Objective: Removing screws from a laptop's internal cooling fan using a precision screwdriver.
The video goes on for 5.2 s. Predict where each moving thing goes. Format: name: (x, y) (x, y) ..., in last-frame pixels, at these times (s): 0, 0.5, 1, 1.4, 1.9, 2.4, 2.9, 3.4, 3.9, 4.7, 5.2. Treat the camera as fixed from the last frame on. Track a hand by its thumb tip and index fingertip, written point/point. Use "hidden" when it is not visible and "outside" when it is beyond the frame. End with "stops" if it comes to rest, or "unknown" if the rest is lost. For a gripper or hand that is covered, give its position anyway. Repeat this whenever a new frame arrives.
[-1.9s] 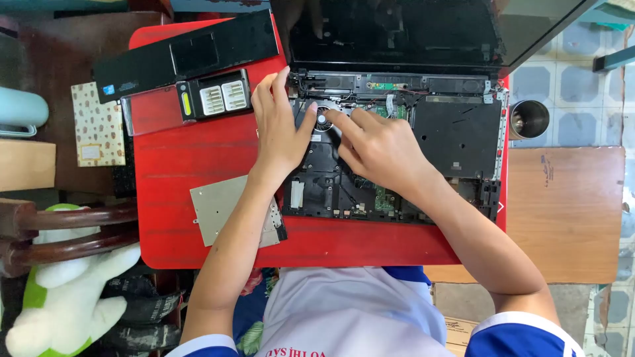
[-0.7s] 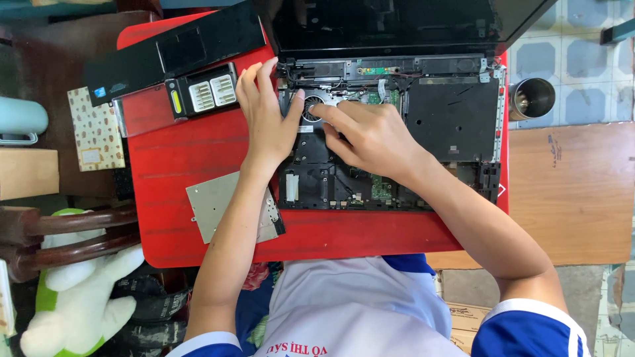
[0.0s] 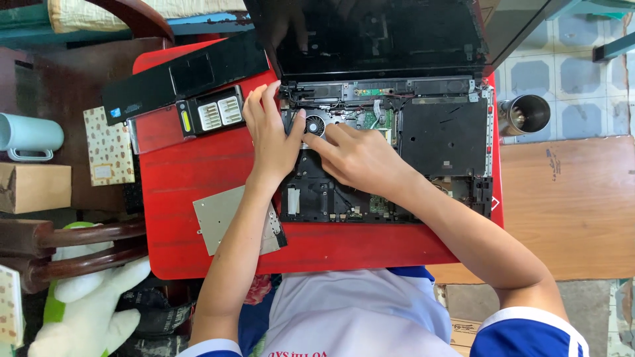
left hand: (303, 114)/(280, 84) (303, 113)/(281, 83) (302, 113)/(280, 84) (303, 113)/(279, 85) (292, 105)/(279, 83) (280, 99)/(275, 82) (286, 119)/(293, 94) (307, 163)/(303, 160) (319, 164)/(308, 161) (305, 152)/(316, 135) (325, 165)/(318, 150)
right hand: (322, 149)/(307, 139) (320, 145)/(309, 140) (318, 140)/(320, 139) (312, 149)/(312, 144) (306, 156)/(303, 148) (309, 156)/(303, 151) (313, 154)/(300, 144) (310, 156)/(304, 150) (308, 160)/(303, 148) (315, 152)/(312, 146) (315, 152)/(319, 150)

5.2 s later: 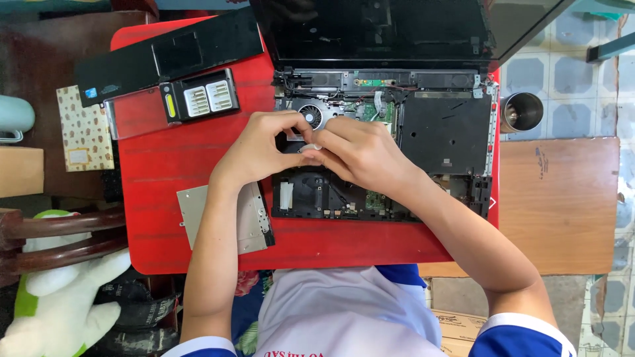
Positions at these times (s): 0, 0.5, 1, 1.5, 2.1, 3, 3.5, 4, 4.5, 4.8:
small white tissue wad: (311, 148) (316, 147) (313, 151) (310, 154) (310, 153) (311, 150) (299, 155) (307, 150) (306, 158) hidden
left hand: (320, 161)/(312, 145) (312, 154)/(311, 151) (315, 166)/(305, 159) (318, 167)/(304, 154) (302, 155)/(305, 160) (315, 162)/(308, 156) (308, 165)/(311, 161) (310, 163)/(303, 146) (316, 164)/(303, 157) (310, 165)/(307, 160)
right hand: (310, 147)/(314, 144) (303, 154)/(305, 142) (305, 158)/(305, 155) (301, 157)/(327, 156) (302, 166)/(293, 149) (299, 163)/(325, 152) (302, 156)/(299, 149) (297, 156)/(328, 162) (290, 154)/(323, 159) (288, 181)/(301, 163)

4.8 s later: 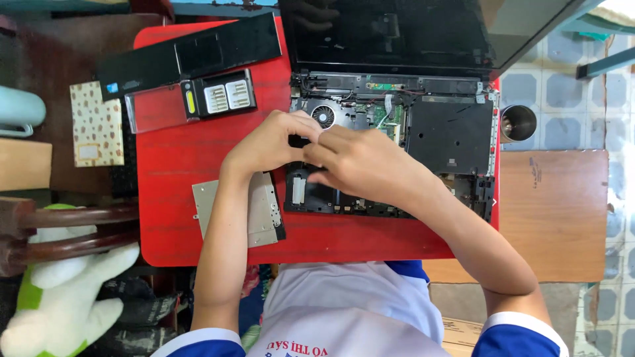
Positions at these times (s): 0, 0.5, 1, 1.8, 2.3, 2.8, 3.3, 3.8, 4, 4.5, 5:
left hand: (325, 161)/(322, 156) (304, 154)/(309, 152) (312, 157)/(313, 144) (311, 159)/(316, 152) (314, 156)/(318, 151) (314, 152)/(302, 154) (310, 152)/(301, 149) (324, 159)/(316, 153) (310, 156)/(307, 148) (309, 155)/(310, 144) (307, 151)/(303, 147)
right hand: (306, 173)/(318, 158) (306, 143)/(308, 151) (306, 142)/(313, 150) (315, 160)/(318, 162) (309, 150)/(321, 154) (314, 142)/(311, 142) (317, 131)/(311, 139) (322, 138)/(314, 138) (315, 143)/(315, 139) (306, 142)/(307, 149) (308, 136)/(308, 141)

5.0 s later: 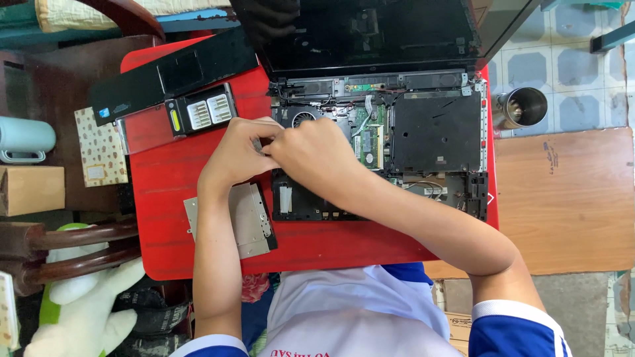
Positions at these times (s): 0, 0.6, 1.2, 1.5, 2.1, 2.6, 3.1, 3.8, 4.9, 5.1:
left hand: (290, 158)/(285, 155) (293, 156)/(286, 164) (286, 164)/(290, 152) (294, 163)/(295, 151) (294, 162)/(300, 153) (297, 166)/(296, 158) (289, 164)/(302, 151) (285, 163)/(300, 150) (295, 167)/(297, 148) (297, 167)/(294, 153)
right hand: (290, 143)/(290, 149) (294, 146)/(297, 149) (293, 151)/(293, 152) (296, 153)/(297, 152) (293, 160)/(292, 168) (287, 160)/(289, 172) (294, 160)/(289, 166) (292, 151)/(291, 159) (294, 158)/(297, 168) (291, 154)/(292, 165)

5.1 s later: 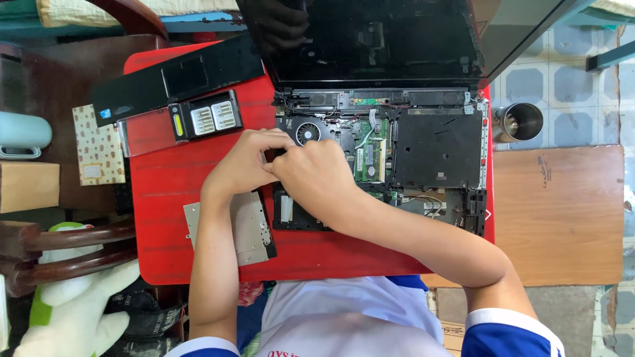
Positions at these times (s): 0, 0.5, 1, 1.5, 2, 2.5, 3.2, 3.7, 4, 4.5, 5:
left hand: (299, 176)/(297, 162) (301, 173)/(304, 167) (296, 170)/(304, 166) (295, 174)/(303, 164) (290, 171)/(297, 167) (295, 173)/(295, 165) (292, 170)/(301, 163) (296, 176)/(302, 160) (302, 177)/(304, 161) (293, 166)/(292, 164) (297, 162)/(297, 163)

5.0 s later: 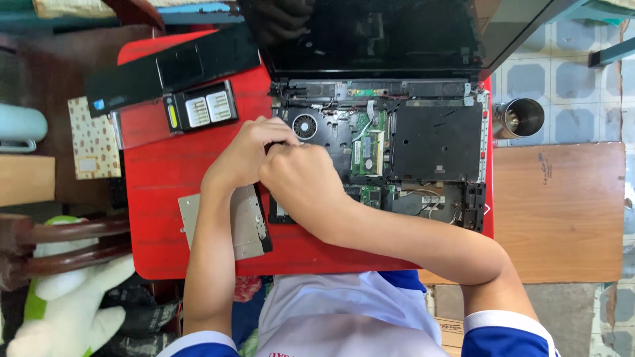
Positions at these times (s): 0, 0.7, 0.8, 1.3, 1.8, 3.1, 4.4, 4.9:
left hand: (294, 154)/(294, 155) (285, 165)/(293, 151) (287, 167)/(291, 154) (282, 156)/(290, 148) (295, 164)/(299, 149) (290, 169)/(295, 150) (288, 168)/(292, 153) (284, 170)/(285, 155)
right hand: (286, 160)/(289, 172) (287, 164)/(288, 164) (288, 164)/(290, 160) (295, 149)/(285, 140) (291, 158)/(290, 162) (291, 160)/(291, 158) (297, 163)/(291, 163) (294, 151)/(292, 155)

